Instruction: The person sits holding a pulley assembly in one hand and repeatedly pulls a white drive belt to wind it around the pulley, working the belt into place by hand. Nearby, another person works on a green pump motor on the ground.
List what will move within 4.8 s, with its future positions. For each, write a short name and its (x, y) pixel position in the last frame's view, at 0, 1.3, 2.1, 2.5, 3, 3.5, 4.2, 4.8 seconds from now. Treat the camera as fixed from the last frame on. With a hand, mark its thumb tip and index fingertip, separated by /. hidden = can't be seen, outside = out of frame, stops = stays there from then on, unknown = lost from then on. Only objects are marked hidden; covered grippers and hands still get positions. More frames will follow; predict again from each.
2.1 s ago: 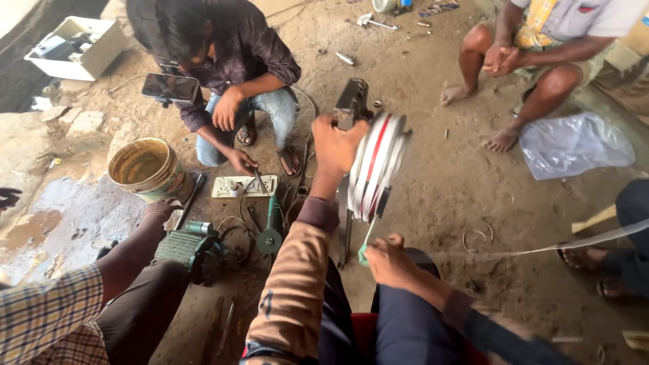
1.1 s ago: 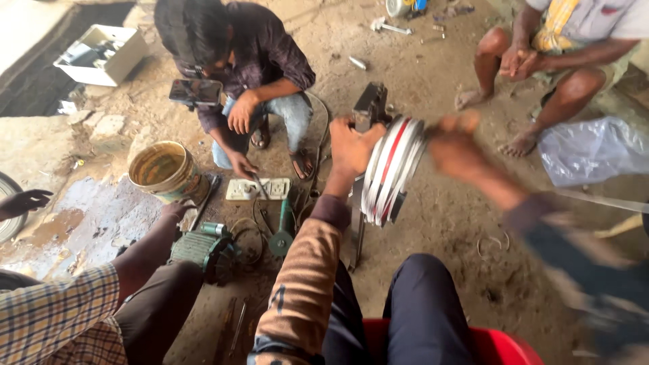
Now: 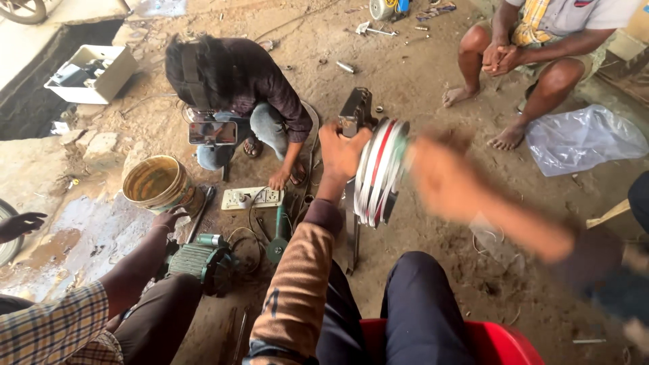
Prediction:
pulley assembly on metal stand: (374, 168) (372, 166) (369, 165) (362, 164) (370, 170) (369, 166) (364, 168) (358, 168)
white belt: (400, 160) (405, 125) (394, 148) (375, 227) (395, 168) (393, 119) (392, 132) (378, 161)
small green cloth pad: (408, 154) (415, 109) (402, 144) (374, 247) (402, 171) (402, 96) (402, 114) (386, 155)
left hand: (367, 129)/(359, 131) (363, 133)/(352, 135) (359, 132)/(351, 127) (346, 132)/(329, 130) (358, 136)/(341, 134) (354, 135)/(347, 138) (351, 132)/(336, 131) (347, 136)/(334, 131)
right hand: (426, 177)/(424, 173) (433, 134)/(432, 127) (420, 161)/(418, 157) (386, 253)/(377, 247) (414, 177)/(404, 169) (431, 121)/(430, 120) (423, 131)/(417, 125) (400, 180)/(395, 174)

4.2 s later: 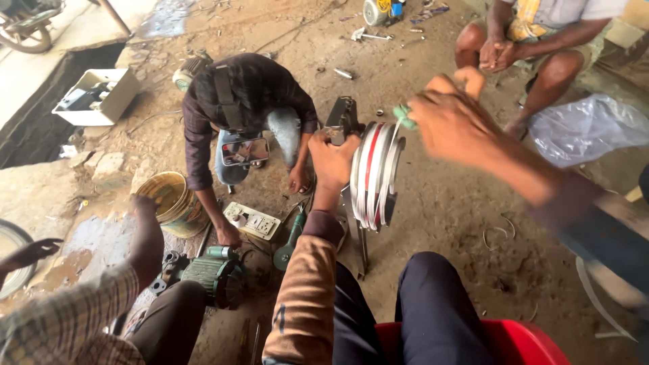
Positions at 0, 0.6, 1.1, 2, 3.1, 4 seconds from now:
pulley assembly on metal stand: (369, 171) (363, 171) (364, 170) (376, 170) (380, 173) (371, 143)
white belt: (394, 134) (383, 164) (379, 212) (406, 122) (398, 207) (385, 212)
small green cloth pad: (404, 116) (390, 157) (372, 250) (412, 101) (395, 233) (385, 235)
left hand: (354, 137)/(339, 137) (351, 141)/(336, 137) (349, 138)/(343, 143) (362, 139)/(347, 137) (370, 139)/(368, 129) (355, 89)/(343, 83)
right hand: (426, 131)/(419, 125) (406, 182)/(401, 175) (388, 259)/(383, 257) (426, 112)/(424, 110) (397, 231)/(397, 229) (386, 234)/(387, 233)

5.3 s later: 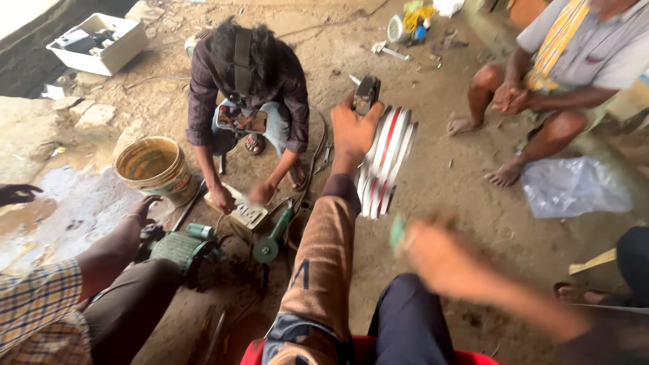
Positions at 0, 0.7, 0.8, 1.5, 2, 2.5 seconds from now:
white belt: (393, 177) (370, 247) (391, 199) (374, 235) (389, 197) (421, 129)
small green cloth pad: (398, 232) (361, 280) (386, 234) (370, 258) (389, 208) (435, 110)
left hand: (379, 103)/(370, 99) (373, 108)/(365, 109) (379, 109)/(370, 107) (381, 110)/(370, 116) (380, 113)/(363, 111) (384, 114)/(373, 118)
right hand: (414, 247)/(409, 241) (368, 285)/(363, 277) (399, 239)/(392, 228) (390, 273)/(378, 275) (397, 227)/(396, 222) (451, 143)/(452, 142)

